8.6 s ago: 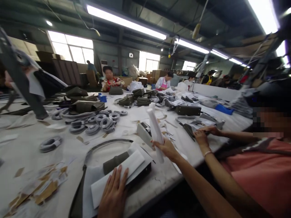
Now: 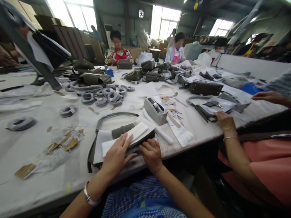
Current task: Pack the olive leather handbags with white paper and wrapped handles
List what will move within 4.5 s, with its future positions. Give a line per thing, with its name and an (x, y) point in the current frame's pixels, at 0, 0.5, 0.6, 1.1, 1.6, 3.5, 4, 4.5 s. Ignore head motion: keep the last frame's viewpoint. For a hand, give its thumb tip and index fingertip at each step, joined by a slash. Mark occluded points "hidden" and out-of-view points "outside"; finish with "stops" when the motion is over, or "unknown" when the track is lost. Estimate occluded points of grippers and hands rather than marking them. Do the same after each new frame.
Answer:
olive handbag with white padding sheets: (123, 140) (131, 138) (131, 138) (125, 141) (123, 143) hidden (118, 144) (118, 143)
right hand: (139, 146)/(136, 144) (150, 159)/(144, 155) (149, 158)/(143, 155) (152, 142)/(149, 136) (153, 139)/(149, 136) (154, 142)/(158, 131) (150, 139)/(149, 135) (146, 137)/(145, 131)

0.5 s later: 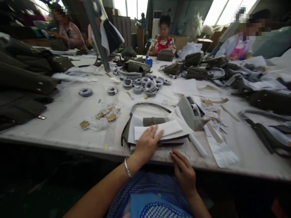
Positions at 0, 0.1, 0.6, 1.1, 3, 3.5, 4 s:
olive handbag with white padding sheets: (155, 131) (155, 131) (149, 132) (146, 132) hidden (143, 131) (143, 131)
right hand: (175, 160)/(170, 153) (174, 159)/(169, 153) (183, 145)/(181, 138) (185, 142)/(181, 137) (185, 146)/(192, 136) (184, 141)/(181, 137) (183, 138)/(181, 131)

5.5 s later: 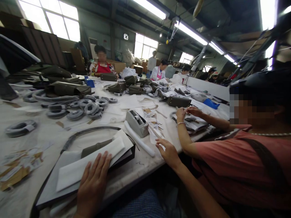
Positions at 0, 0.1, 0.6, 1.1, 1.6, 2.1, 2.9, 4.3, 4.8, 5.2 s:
thin white paper strip: (155, 137) (147, 148) (129, 190) (120, 196) (115, 201) (119, 170) (122, 141) (117, 166) (119, 171) (119, 172)
left hand: (105, 171)/(111, 156) (105, 170)/(109, 155) (103, 168)/(102, 153) (102, 168)/(101, 154) (102, 169)/(101, 154) (103, 172)/(108, 157) (98, 179)/(112, 165) (100, 174)/(109, 159) (115, 179)/(117, 163) (112, 177)/(117, 163)
right hand: (157, 145)/(155, 145) (154, 153)/(151, 154) (135, 165)/(137, 152) (117, 166)/(114, 164) (116, 159)/(117, 149) (132, 144)/(131, 142) (113, 141)/(119, 135) (124, 167)/(114, 166) (126, 173)/(117, 172) (108, 153)/(105, 145)

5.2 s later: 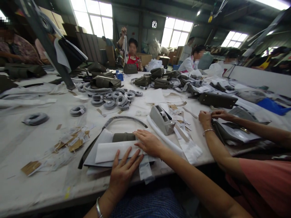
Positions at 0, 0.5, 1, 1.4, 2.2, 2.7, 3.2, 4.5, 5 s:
thin white paper strip: (145, 165) (146, 165) (144, 159) (143, 157) (144, 150) (145, 166) (143, 150) stops
right hand: (135, 144)/(133, 136) (136, 140)/(138, 140) (152, 171)/(144, 165) (148, 169)/(143, 168) (151, 177)/(144, 176) (153, 194)/(143, 196) (146, 160)/(142, 162) (168, 114)/(168, 116) (163, 111)/(162, 114)

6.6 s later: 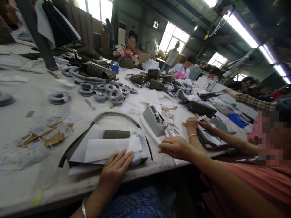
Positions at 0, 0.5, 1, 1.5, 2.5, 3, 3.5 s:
olive handbag with white padding sheets: (111, 150) (111, 150) (111, 150) (111, 150) (111, 150) (117, 142) (118, 139)
thin white paper strip: (135, 148) (134, 153) (136, 155) (134, 148) (137, 144) (137, 133) (137, 129)
piece of clear tape: (159, 150) (134, 150) (134, 150) hidden hidden hidden hidden
left hand: (126, 165)/(133, 156) (126, 162)/(134, 155) (126, 163)/(135, 154) (126, 163)/(135, 155) (127, 164)/(135, 156) (106, 158)/(118, 146) (108, 157)/(113, 144)
right hand: (160, 150)/(160, 151) (135, 151)/(138, 148) (133, 150)/(135, 145) (134, 130)/(136, 127) (132, 155)/(132, 140) (144, 146)/(141, 142) (126, 155)/(126, 149)

